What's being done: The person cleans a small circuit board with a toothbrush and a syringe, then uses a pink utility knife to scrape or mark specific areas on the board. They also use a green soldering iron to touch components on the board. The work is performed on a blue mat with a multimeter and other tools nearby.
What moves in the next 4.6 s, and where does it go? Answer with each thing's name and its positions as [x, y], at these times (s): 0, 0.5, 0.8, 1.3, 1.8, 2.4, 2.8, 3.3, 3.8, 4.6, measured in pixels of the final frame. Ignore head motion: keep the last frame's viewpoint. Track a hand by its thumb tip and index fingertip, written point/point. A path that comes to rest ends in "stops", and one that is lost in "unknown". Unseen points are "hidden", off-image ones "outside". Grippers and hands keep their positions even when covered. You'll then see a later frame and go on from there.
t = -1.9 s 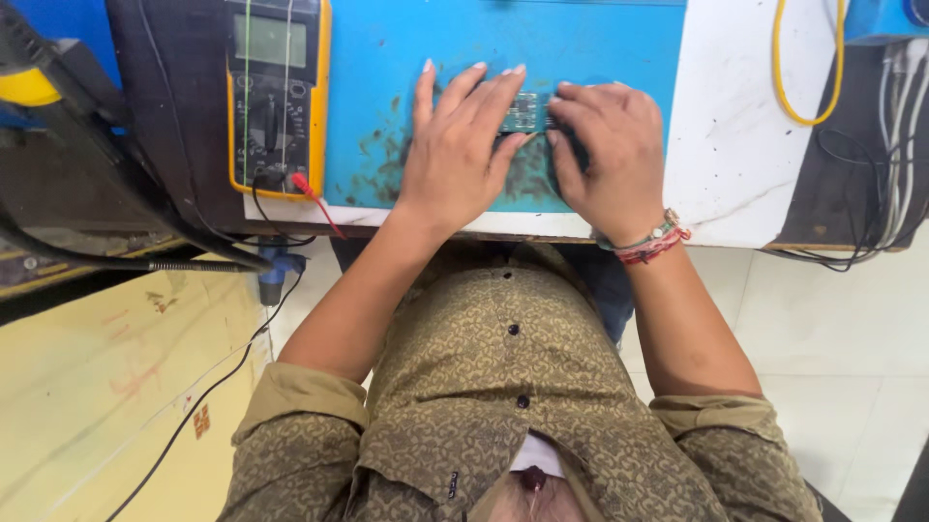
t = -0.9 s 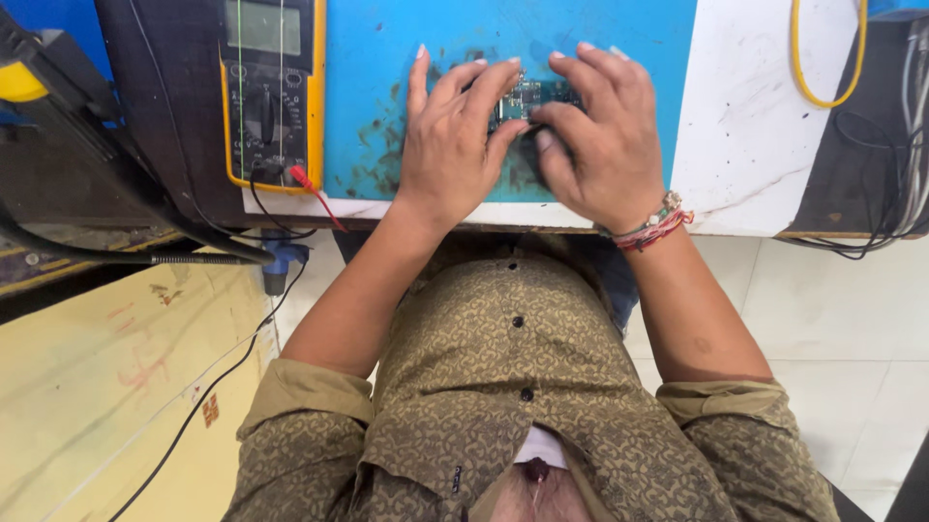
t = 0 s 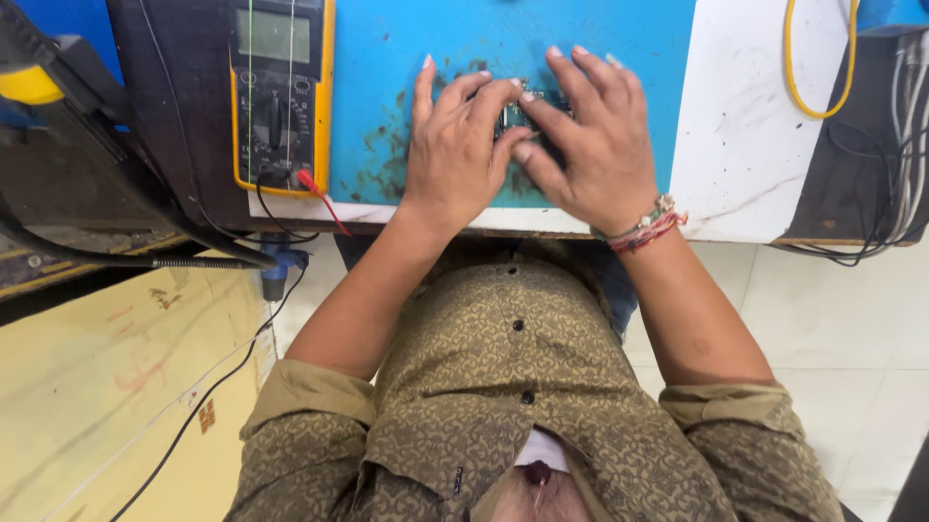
green circuit board: [523, 110] [522, 112] [549, 108] [554, 110] [528, 83] [556, 129] [557, 127] [558, 125] [552, 128] [561, 129]
tool drawer: hidden hidden hidden [693, 247] [715, 266] [708, 270] stops
pink utility knife: hidden hidden hidden hidden hidden hidden hidden [659, 242] [679, 254] [719, 277]
left hand: [524, 129]/[513, 88] [523, 133]/[518, 82] [529, 133]/[519, 83] [533, 136]/[526, 94] [514, 114]/[495, 88] [531, 157]/[527, 110] [531, 155]/[529, 107] [530, 153]/[526, 105] [527, 159]/[524, 109] [559, 186]/[553, 148]
right hand: [522, 146]/[532, 103] [517, 164]/[529, 112] [527, 179]/[544, 167] [615, 257]/[632, 241] [618, 307]/[625, 295] [694, 273]/[696, 261] [655, 271]/[660, 243] [653, 272]/[670, 259] [634, 259]/[671, 260] [788, 293]/[777, 285]

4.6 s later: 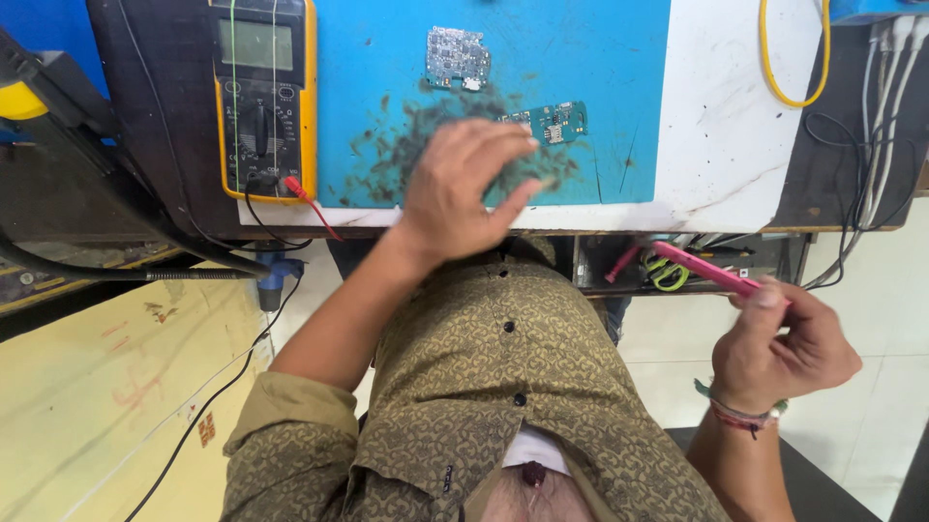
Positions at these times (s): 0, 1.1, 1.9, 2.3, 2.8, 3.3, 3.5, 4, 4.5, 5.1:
green circuit board: [543, 126] [539, 125] [525, 124] stops
pink utility knife: [705, 270] [637, 201] [610, 146] [607, 141] [603, 143] [601, 142] [599, 145] [598, 144] [599, 143] [610, 140]
left hand: [544, 183]/[536, 146] [521, 159]/[506, 107] [507, 140]/[516, 97] stops
right hand: [772, 284]/[762, 276] [595, 161]/[601, 147] [550, 128]/[557, 117] [547, 124]/[552, 116] [547, 124]/[550, 116] [547, 123]/[549, 116] [545, 126]/[548, 119] [545, 123]/[549, 116] [546, 124]/[547, 116] [552, 119]/[556, 112]

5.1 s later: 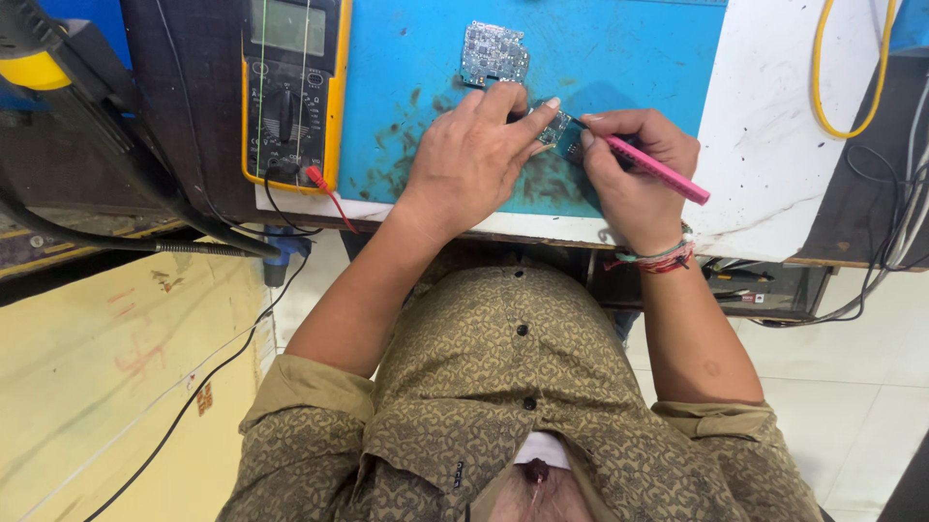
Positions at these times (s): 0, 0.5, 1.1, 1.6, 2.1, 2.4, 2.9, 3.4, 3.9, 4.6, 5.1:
green circuit board: [563, 133] [558, 132] [559, 133] [559, 134] [560, 134] [569, 139] [531, 147] [527, 131] [550, 133] [538, 131] [539, 133]
pink utility knife: [646, 162] [637, 165] [635, 166] [636, 166] [636, 168] [690, 149] [723, 46] stops
white toothbrush: hidden hidden hidden hidden hidden hidden hidden hidden [764, 112] [657, 77] [581, 156]
left hand: [539, 148]/[554, 104] [538, 147]/[553, 104] [539, 148]/[554, 106] [536, 149]/[554, 107] [537, 149]/[554, 107] [538, 150]/[552, 97] [518, 147]/[557, 85] [541, 170]/[529, 113] [547, 173]/[543, 100] [524, 161]/[518, 107] [526, 161]/[522, 118]
right hand: [587, 134]/[591, 127] [582, 136]/[585, 129] [582, 140]/[584, 132] [583, 140]/[585, 133] [583, 141]/[584, 134] [619, 118]/[624, 120] unknown

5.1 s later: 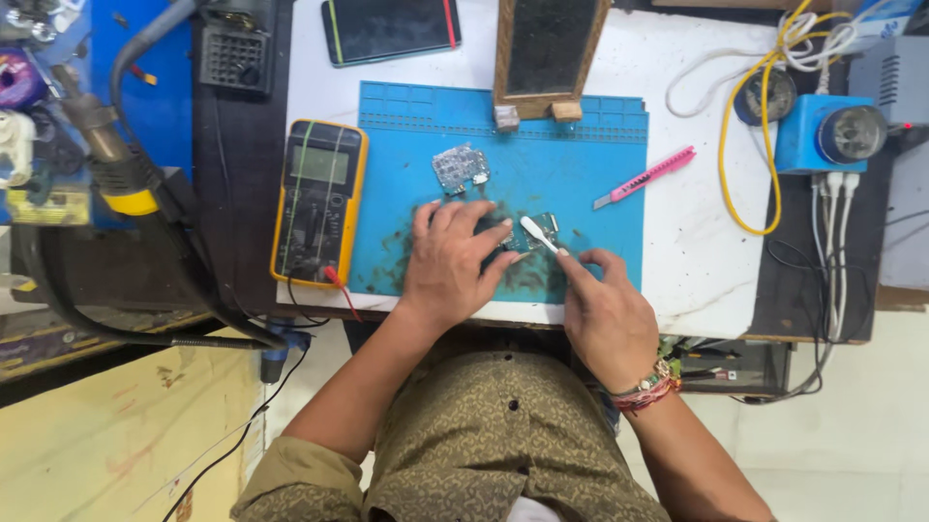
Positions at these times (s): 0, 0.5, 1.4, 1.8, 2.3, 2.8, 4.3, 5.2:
white toothbrush: [557, 251] [558, 261] [559, 244] [560, 264] [559, 257] [541, 239] [552, 252] [571, 269]

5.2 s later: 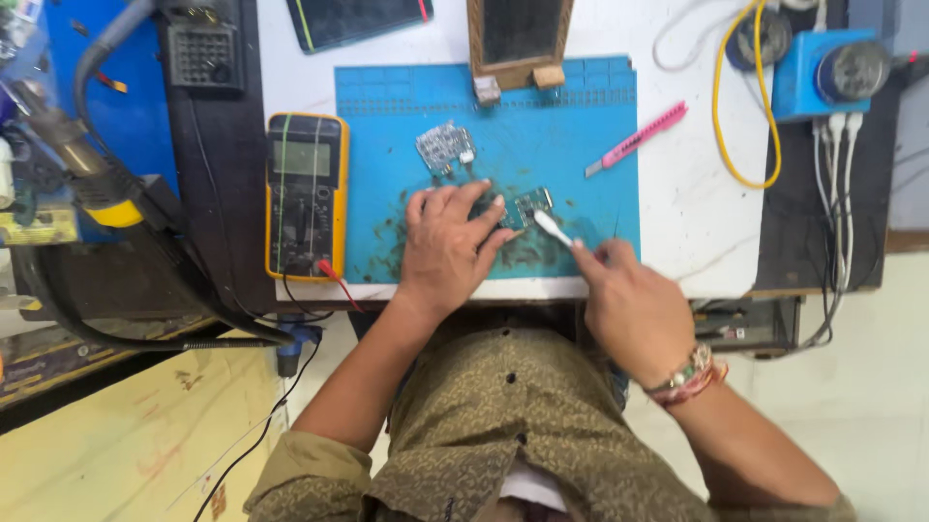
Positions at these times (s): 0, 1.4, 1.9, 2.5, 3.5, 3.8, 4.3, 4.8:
white toothbrush: [570, 244] [553, 236] [575, 237] [567, 240] [564, 241] [572, 248] [581, 237] [576, 246]
right hand: [593, 272]/[567, 233] [577, 248]/[580, 247] [580, 247]/[586, 244] [575, 254]/[581, 252] [576, 252]/[582, 252] [581, 251]/[585, 249] [590, 247]/[592, 245] [582, 253]/[586, 251]

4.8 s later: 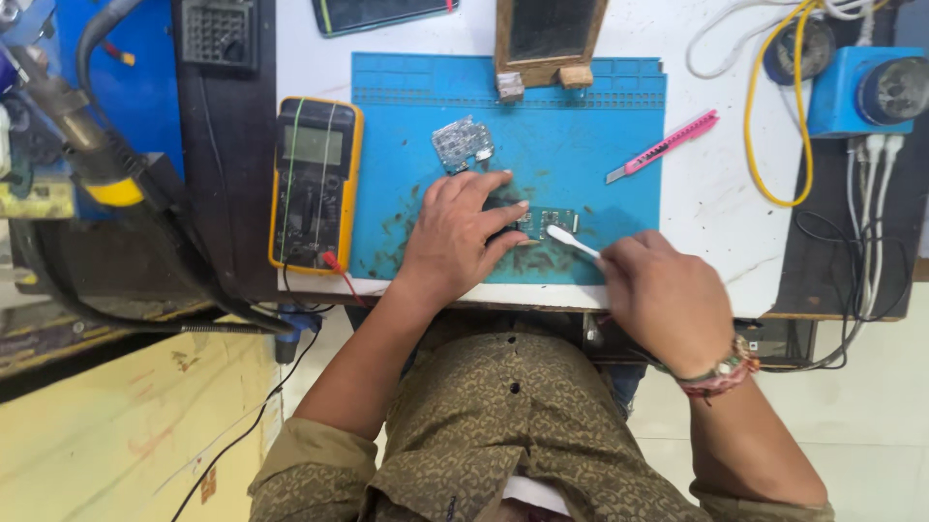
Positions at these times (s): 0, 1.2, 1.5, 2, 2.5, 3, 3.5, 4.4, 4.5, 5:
white toothbrush: [591, 251] [574, 235] [580, 245] [595, 222] [597, 245] [568, 232] [592, 211] [585, 238] [573, 216] [625, 174]
left hand: [523, 242]/[522, 209] [525, 243]/[522, 209] [526, 242]/[523, 210] [522, 245]/[525, 208] [528, 245]/[498, 189] [533, 254]/[524, 194] [520, 249]/[520, 217] [532, 253]/[530, 218] [530, 254]/[527, 220] [521, 248]/[529, 207]
right hand: [596, 259]/[601, 257] [591, 252]/[598, 254] [594, 258]/[603, 259] [594, 240]/[603, 221] [603, 254]/[595, 240] [578, 252]/[582, 245] [601, 224]/[605, 217] [594, 251]/[584, 238] [589, 243]/[581, 231] [633, 190]/[630, 177]

